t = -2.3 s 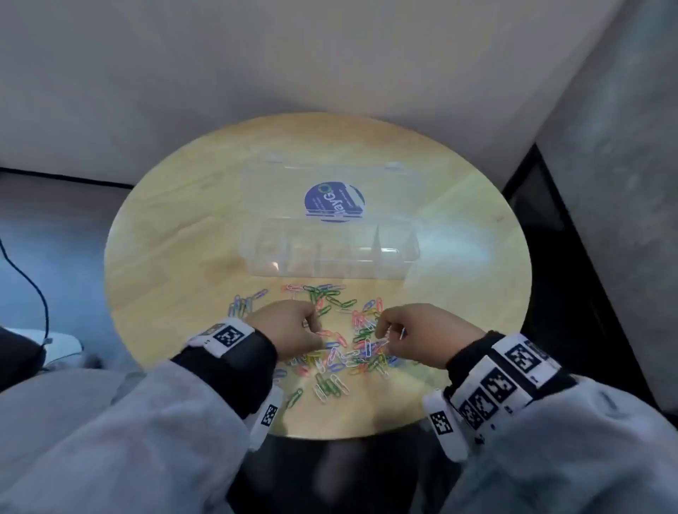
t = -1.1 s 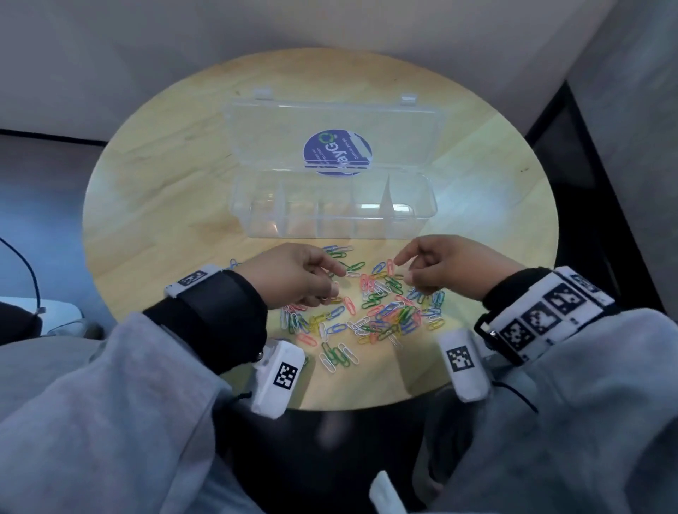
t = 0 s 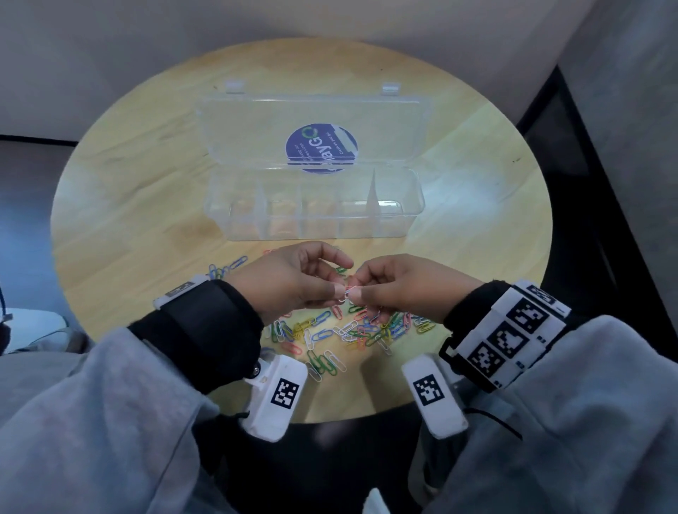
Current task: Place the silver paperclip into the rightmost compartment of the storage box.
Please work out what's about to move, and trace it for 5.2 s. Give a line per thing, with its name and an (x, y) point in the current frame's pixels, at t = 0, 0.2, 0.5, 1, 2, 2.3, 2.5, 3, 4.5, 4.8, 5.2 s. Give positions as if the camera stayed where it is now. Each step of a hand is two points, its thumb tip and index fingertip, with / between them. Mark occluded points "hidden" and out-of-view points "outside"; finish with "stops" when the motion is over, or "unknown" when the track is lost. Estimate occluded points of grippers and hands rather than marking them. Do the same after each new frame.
bunch of silver paperclips: (350, 295) (353, 293) (359, 290) (419, 305) hidden hidden hidden (439, 264) hidden hidden (439, 258)
left hand: (338, 296)/(349, 270) (342, 300)/(348, 274) (340, 299)/(341, 279) (346, 323)/(358, 304) (329, 330)/(326, 326) (332, 334)/(325, 332) (335, 309)/(330, 312) (320, 270)/(327, 258) (340, 340)/(344, 334) (347, 301)/(343, 289) (336, 252)/(356, 254)
right hand: (345, 295)/(352, 297) (345, 292)/(352, 297) (358, 293)/(369, 298) (404, 294)/(415, 291) (391, 326)/(392, 331) (403, 335)/(403, 339) (416, 309)/(424, 310) (433, 264)/(419, 256) (423, 301)/(424, 300) (417, 285)/(428, 281) (432, 244)/(421, 249)

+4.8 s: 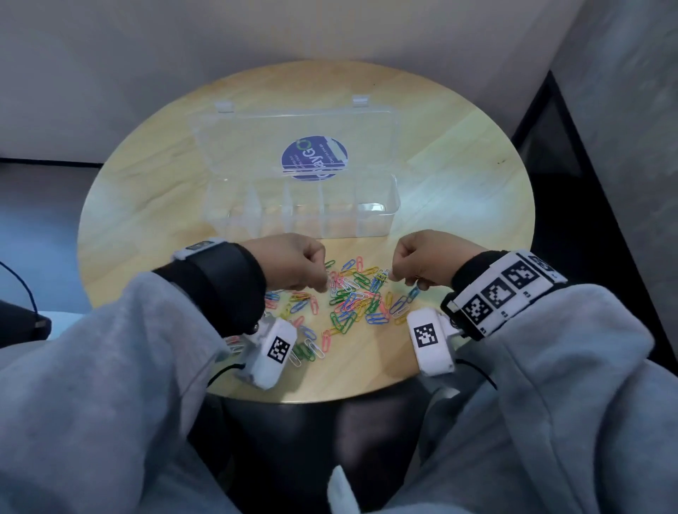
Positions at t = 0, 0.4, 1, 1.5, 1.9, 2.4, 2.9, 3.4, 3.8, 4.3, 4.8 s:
bunch of silver paperclips: hidden (407, 251) hidden hidden hidden hidden (406, 275) hidden hidden hidden (419, 286)
bunch of silver paperclips: hidden (310, 253) hidden hidden hidden (322, 257) hidden hidden hidden (303, 276) hidden
left hand: (323, 291)/(315, 278) (311, 247)/(325, 246) (349, 281)/(359, 273) (347, 283)/(347, 277) (343, 274)/(340, 271) (332, 248)/(337, 246) (340, 282)/(343, 275) (340, 291)/(337, 285) (314, 269)/(307, 256) (319, 269)/(332, 273) (316, 292)/(329, 289)
right hand: (391, 278)/(399, 273) (402, 239)/(388, 242) (397, 270)/(381, 264) (390, 279)/(379, 275) (386, 284)/(389, 283) (389, 278)/(400, 275) (394, 264)/(384, 278) (361, 289)/(354, 288) (361, 291)/(360, 295) (366, 282)/(373, 286) (414, 273)/(404, 287)

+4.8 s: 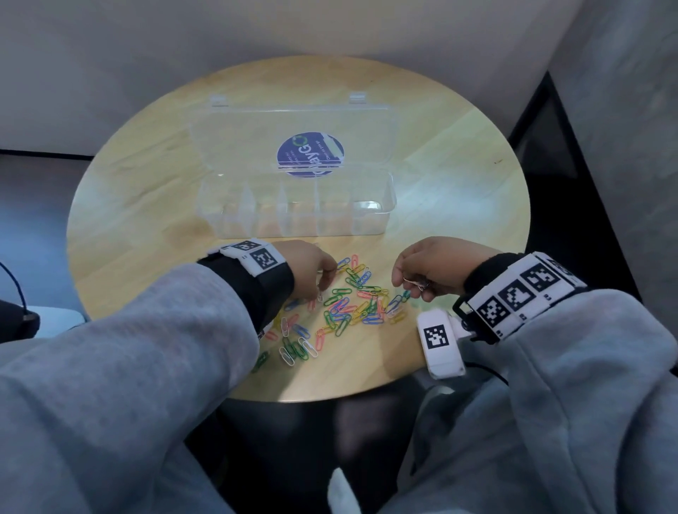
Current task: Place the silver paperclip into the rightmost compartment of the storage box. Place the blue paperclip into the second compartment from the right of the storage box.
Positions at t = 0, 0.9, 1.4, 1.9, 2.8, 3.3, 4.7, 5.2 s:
bunch of silver paperclips: (414, 285) hidden hidden (428, 243) (424, 247) (419, 247) (370, 206) (370, 206)
bunch of silver paperclips: hidden hidden (312, 259) hidden hidden hidden (371, 198) hidden
left hand: (310, 290)/(324, 287) (314, 293)/(316, 292) (322, 254)/(348, 248) (367, 258)/(360, 260) (358, 276)/(360, 264) (365, 269)/(364, 268) (370, 139)/(382, 151) (353, 259)/(359, 259)
right hand: (409, 273)/(399, 287) (402, 302)/(395, 308) (403, 280)/(410, 272) (418, 233)/(408, 229) (415, 234)/(405, 238) (413, 235)/(400, 233) (391, 183)/(379, 167) (425, 267)/(417, 263)

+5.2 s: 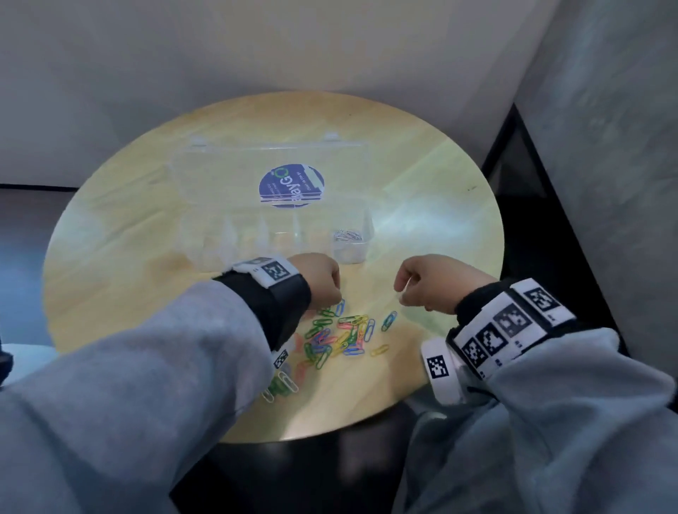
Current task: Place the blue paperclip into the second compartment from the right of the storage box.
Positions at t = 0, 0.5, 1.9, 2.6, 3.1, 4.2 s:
bunch of blue paperclips: hidden hidden (375, 335) (382, 301) (386, 289) (351, 262)
left hand: (332, 289)/(339, 289) (342, 306)/(334, 300) (343, 315)/(344, 312) (350, 342)/(353, 334) (348, 343)/(358, 337) (342, 266)/(339, 262)
right hand: (402, 296)/(395, 292) (394, 315)/(390, 315) (379, 328)/(373, 329) (387, 304)/(393, 300) (389, 293)/(399, 289) (352, 273)/(365, 273)

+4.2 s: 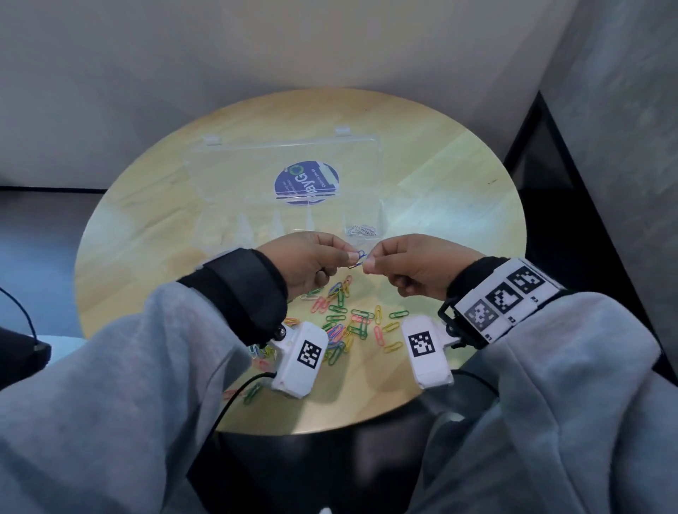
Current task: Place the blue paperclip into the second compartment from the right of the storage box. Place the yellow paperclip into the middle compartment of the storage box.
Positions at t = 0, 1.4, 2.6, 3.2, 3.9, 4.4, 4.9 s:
bunch of blue paperclips: (363, 258) (395, 269) (347, 224) (337, 231) (327, 238) stops
bunch of blue paperclips: hidden hidden (308, 227) (327, 238) stops
left hand: (354, 262)/(351, 258) (342, 283)/(333, 285) (308, 209)/(314, 206) (323, 182)/(329, 198) (328, 306)/(332, 302) (328, 304)/(329, 305) (336, 278)/(351, 277)
right hand: (364, 269)/(377, 268) (370, 257)/(365, 262) (348, 204)/(338, 199) (350, 216)/(337, 214) (394, 348)/(389, 319) (394, 332)/(391, 337) (399, 330)/(390, 334)

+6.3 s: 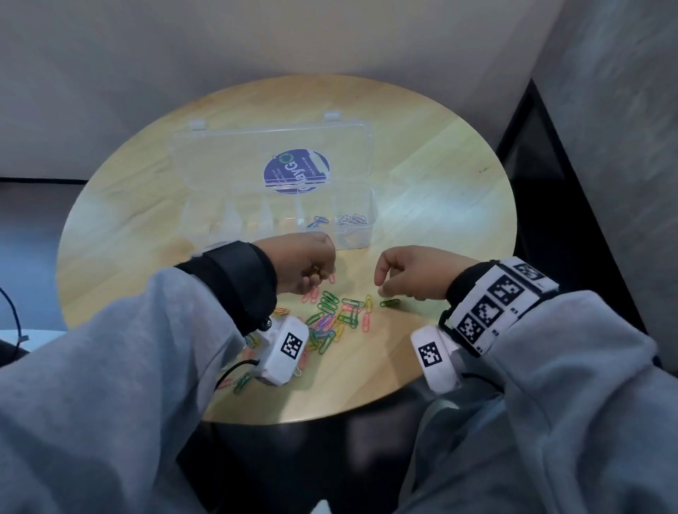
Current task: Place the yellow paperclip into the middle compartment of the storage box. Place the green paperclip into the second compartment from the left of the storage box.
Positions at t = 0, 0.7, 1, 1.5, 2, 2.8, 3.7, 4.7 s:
bunch of yellow paperclips: hidden hidden hidden (293, 277) (253, 272) (240, 227) hidden (286, 223)
bunch of yellow paperclips: hidden hidden hidden hidden hidden (317, 236) hidden (286, 223)
left hand: (328, 270)/(327, 259) (340, 311)/(342, 307) (334, 314)/(334, 313) (295, 265)/(302, 260) (258, 256)/(267, 255) (227, 183)/(250, 199) (285, 215)/(281, 221) (330, 310)/(341, 289)
right hand: (382, 292)/(379, 287) (376, 302)/(375, 299) (381, 297)/(380, 293) (373, 279)/(361, 289) (315, 345)/(300, 340) (291, 228)/(281, 218) (316, 209)/(302, 206) (381, 306)/(384, 303)

